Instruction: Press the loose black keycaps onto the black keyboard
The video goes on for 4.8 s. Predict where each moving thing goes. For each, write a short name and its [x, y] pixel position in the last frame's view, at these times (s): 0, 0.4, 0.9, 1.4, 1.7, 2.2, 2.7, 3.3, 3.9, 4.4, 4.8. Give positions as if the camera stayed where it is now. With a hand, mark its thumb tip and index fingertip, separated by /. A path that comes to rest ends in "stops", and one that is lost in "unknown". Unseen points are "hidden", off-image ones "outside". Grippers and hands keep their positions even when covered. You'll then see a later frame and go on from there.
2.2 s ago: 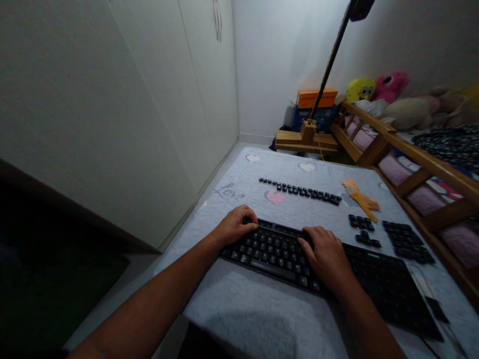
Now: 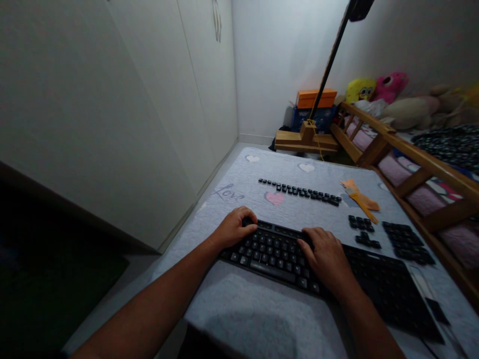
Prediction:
black keycap: [278, 188] [278, 188] [278, 188] [278, 188] [280, 189] [281, 189] [280, 188] [278, 190] [276, 191] [264, 214] [259, 229]
left hand: [254, 227]/[255, 225] [254, 228]/[256, 226] [270, 199]/[275, 195] [277, 190]/[280, 189] [277, 190]/[279, 188] [278, 191]/[279, 189] [278, 191]/[278, 188] [274, 194]/[275, 191] [273, 195]/[275, 191] [258, 221]/[264, 215] [255, 235]/[259, 229]

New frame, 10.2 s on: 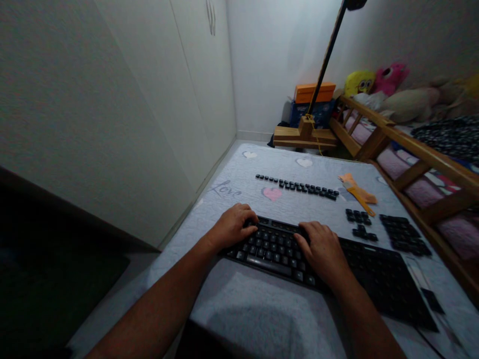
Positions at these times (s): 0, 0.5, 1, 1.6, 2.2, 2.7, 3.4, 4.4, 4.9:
left hand: [255, 229]/[257, 225] [255, 229]/[259, 228] [257, 228]/[258, 227] [260, 225]/[258, 226] [259, 225]/[259, 219] [259, 225]/[261, 217] [259, 225]/[261, 216] [257, 217]/[261, 217] [259, 223]/[260, 216]

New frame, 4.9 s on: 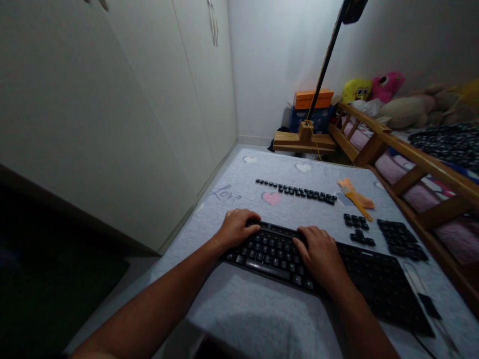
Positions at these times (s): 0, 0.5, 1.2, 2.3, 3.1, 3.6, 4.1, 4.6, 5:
black keycap: [281, 189] [281, 189] [281, 190] [279, 187] [261, 231] [267, 232] [268, 229] [275, 229] [276, 233]
left hand: [258, 227]/[260, 221] [273, 201]/[278, 196] [279, 190]/[281, 189] [278, 192]/[279, 189] [257, 231]/[260, 234] [261, 232]/[269, 235] [263, 232]/[268, 232] [276, 235]/[274, 231] [275, 237]/[277, 235]
right hand: [296, 239]/[296, 233] [296, 239]/[296, 233] [296, 239]/[296, 233] [296, 239]/[296, 234] [295, 239]/[296, 233] [295, 239]/[296, 234] [296, 239]/[296, 233] [279, 241]/[274, 233] [279, 239]/[276, 236]

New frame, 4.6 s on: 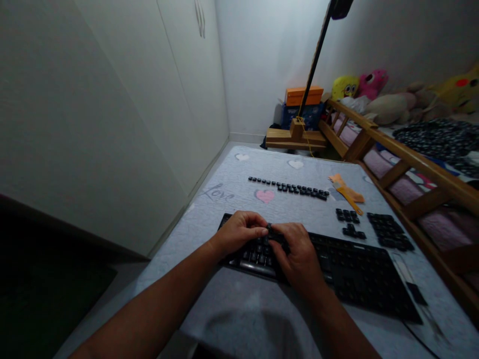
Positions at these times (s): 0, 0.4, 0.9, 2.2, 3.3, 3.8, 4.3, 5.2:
black keycap: [269, 228] [270, 232] [268, 234] [264, 227] [259, 230] [258, 231] hidden hidden
left hand: [270, 234]/[268, 230] [270, 236]/[271, 233] [266, 238]/[270, 232] [260, 227]/[263, 229] [242, 209]/[244, 213] stops
right hand: [273, 240]/[268, 232] [273, 238]/[270, 235] [272, 239]/[268, 232] [267, 234]/[264, 227] [263, 234]/[257, 230] [261, 233]/[257, 233] [263, 225]/[261, 228] [261, 229]/[257, 230]

